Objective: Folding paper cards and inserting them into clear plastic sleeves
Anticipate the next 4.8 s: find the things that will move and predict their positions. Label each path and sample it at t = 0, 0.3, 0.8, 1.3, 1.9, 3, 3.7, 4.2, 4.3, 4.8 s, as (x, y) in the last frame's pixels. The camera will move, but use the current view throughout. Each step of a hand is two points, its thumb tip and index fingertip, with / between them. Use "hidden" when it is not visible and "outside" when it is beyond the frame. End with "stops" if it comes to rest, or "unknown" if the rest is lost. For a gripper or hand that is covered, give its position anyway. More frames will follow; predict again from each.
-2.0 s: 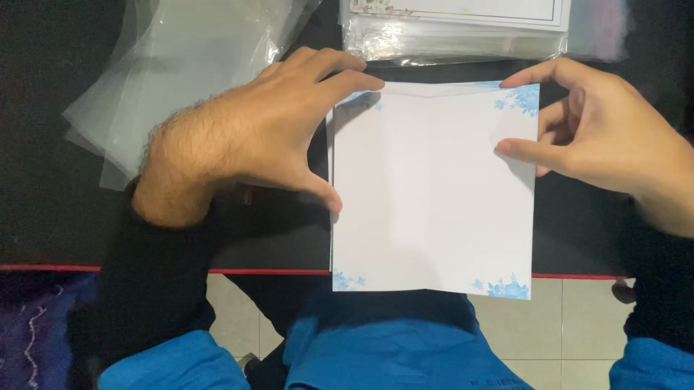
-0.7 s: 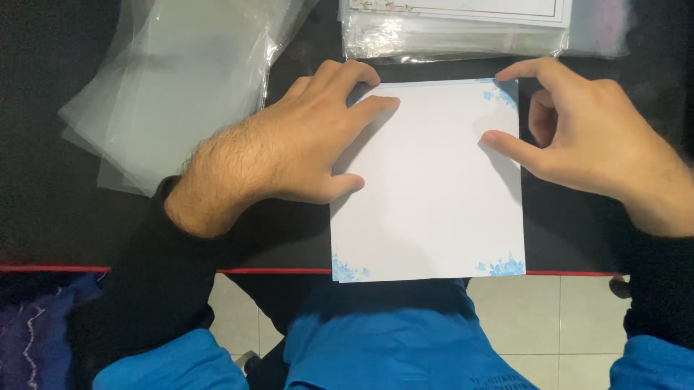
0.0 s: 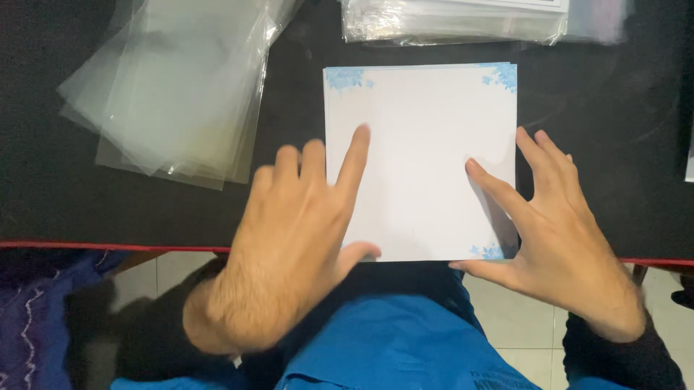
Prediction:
left hand: (378, 252)/(360, 125) (356, 263)/(356, 191) (354, 260)/(352, 203) (357, 260)/(351, 203) (397, 260)/(405, 211) (435, 231)/(443, 157) (406, 209)/(417, 141) (408, 152)/(419, 87) (410, 145)/(419, 79) (407, 179)/(418, 116)
right hand: (463, 275)/(473, 163) (460, 272)/(477, 156) (459, 269)/(489, 151) (460, 269)/(488, 155) (460, 272)/(486, 159) (443, 253)/(456, 153) (398, 234)/(415, 146) (418, 252)/(415, 184) (419, 266)/(415, 195) (418, 285)/(417, 216)

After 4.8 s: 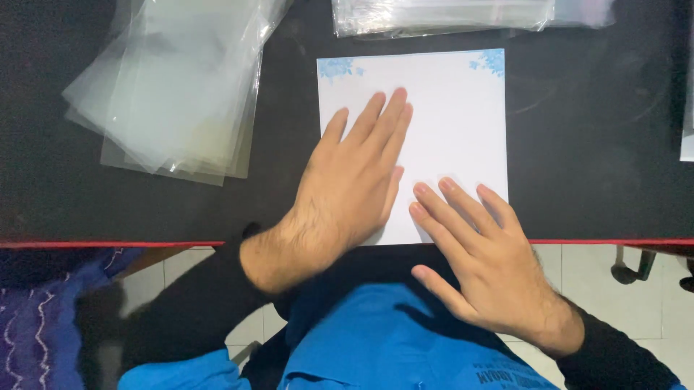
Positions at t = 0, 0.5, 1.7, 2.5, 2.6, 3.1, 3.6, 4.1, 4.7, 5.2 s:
folding floral Undangan card with blue corners inside: outside outside outside outside outside outside outside (359, 38) (321, 94) (331, 100)
clear plastic sleeve: hidden hidden hidden outside outside outside outside (410, 51) (361, 90) (373, 99)
left hand: (401, 169)/(409, 105) (404, 214)/(410, 194) (416, 232)/(407, 253) (396, 30)/outside (390, 32)/outside (360, 21)/(374, 36) outside (272, 2)/(278, 1) (288, 99)/(314, 63) (281, 99)/(312, 63)
right hand: (415, 271)/(411, 203) (417, 224)/(408, 159) (398, 137)/(396, 66) (389, 155)/(402, 63) (388, 152)/(400, 62) (390, 153)/(400, 64) (402, 147)/(416, 54) (506, 79)/(501, 31) (489, 65)/(481, 61) (515, 73)/(462, 86)

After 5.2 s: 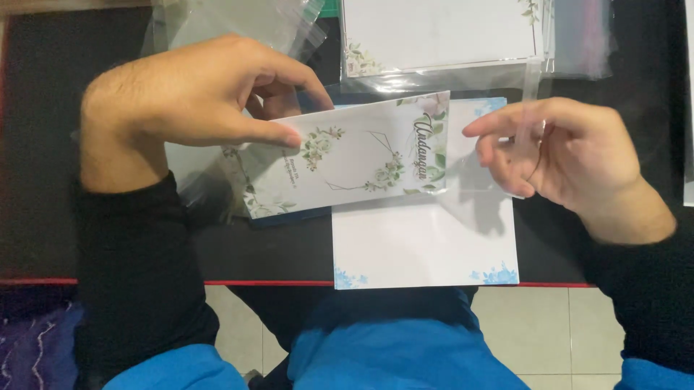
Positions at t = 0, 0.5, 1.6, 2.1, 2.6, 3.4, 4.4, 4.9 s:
folding floral Undangan card with blue corners inside: (347, 155) (370, 162) hidden hidden (471, 131) (479, 145) (462, 196) (461, 202)
clear plastic sleeve: (385, 149) (404, 158) hidden hidden (181, 115) stops
left hand: (297, 148)/(326, 112) (324, 161)/(353, 127) unknown
right hand: (521, 123)/(470, 133) (475, 166)/(471, 155) unknown

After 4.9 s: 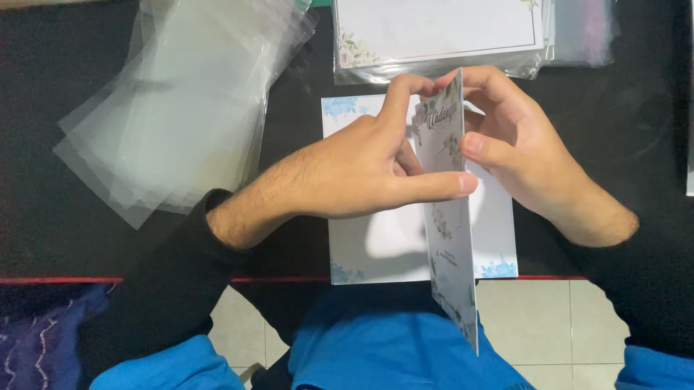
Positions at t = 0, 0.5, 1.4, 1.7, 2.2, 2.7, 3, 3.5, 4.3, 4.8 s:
folding floral Undangan card with blue corners inside: (449, 200) (432, 201) (427, 196) (421, 187) stops
left hand: (469, 189)/(442, 96) (410, 175)/(413, 116) (398, 202)/(402, 106) (397, 197)/(393, 101) (396, 195)/(394, 96) (396, 190)/(394, 92) (399, 194)/(393, 99) (418, 257)/(439, 130) (425, 119)/(423, 91) (379, 286)/(442, 189)
right hand: (467, 139)/(445, 87) (495, 137)/(468, 82) (455, 148)/(466, 111) (461, 310)/(421, 190) (449, 300)/(427, 188) (451, 300)/(430, 188) (449, 297)/(427, 191) (443, 291)/(426, 210) (434, 289)/(423, 206) (438, 289)/(431, 209)

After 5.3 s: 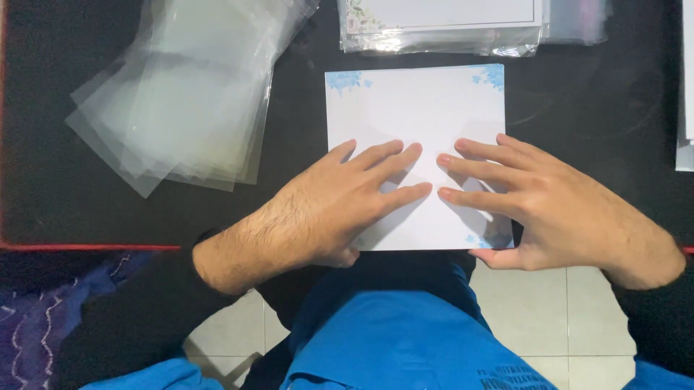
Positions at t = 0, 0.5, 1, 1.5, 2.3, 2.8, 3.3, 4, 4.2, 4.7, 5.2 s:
left hand: (348, 263)/(430, 185) (330, 259)/(414, 178) (335, 259)/(409, 180) (422, 202)/(418, 138) (423, 214)/(412, 121) (409, 198)/(404, 120) (408, 193)/(401, 117) (371, 118)/(358, 53) (356, 88)/(355, 64) (365, 95)/(356, 69) (413, 191)/(414, 131)
right hand: (478, 264)/(439, 191) (477, 262)/(437, 192) (477, 261)/(439, 190) (469, 260)/(442, 193) (421, 230)/(426, 123) (404, 227)/(405, 125) (415, 183)/(414, 109) (460, 204)/(503, 99) (449, 258)/(491, 127) (450, 260)/(493, 137) (449, 266)/(479, 143)

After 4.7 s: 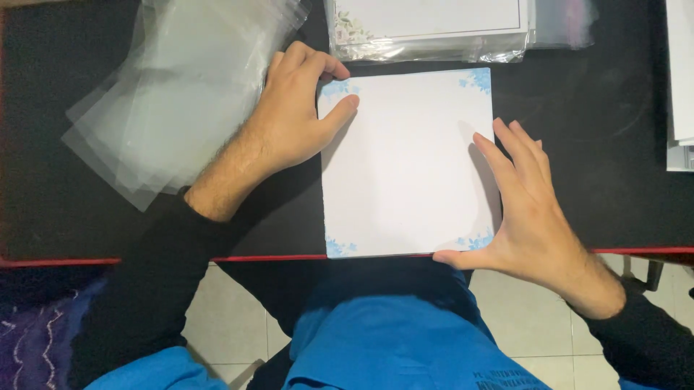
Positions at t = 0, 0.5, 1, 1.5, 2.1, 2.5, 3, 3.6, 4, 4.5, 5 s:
left hand: (352, 102)/(344, 76) (404, 196)/(402, 136) (418, 225)/(405, 118) (408, 180)/(403, 96) (415, 251)/(408, 193) (410, 250)/(402, 207) (405, 255)/(402, 249) (402, 220)/(385, 104) (401, 227)/(376, 100) (339, 124)/(332, 124) (369, 52)/(393, 45)
right hand: (442, 263)/(480, 140) (442, 269)/(467, 146) (416, 276)/(404, 196) (419, 297)/(404, 225) (430, 241)/(411, 186) (414, 201)/(393, 132) (397, 184)/(389, 92) (394, 208)/(395, 88) (411, 222)/(414, 96) (444, 227)/(456, 107) (434, 221)/(456, 111)

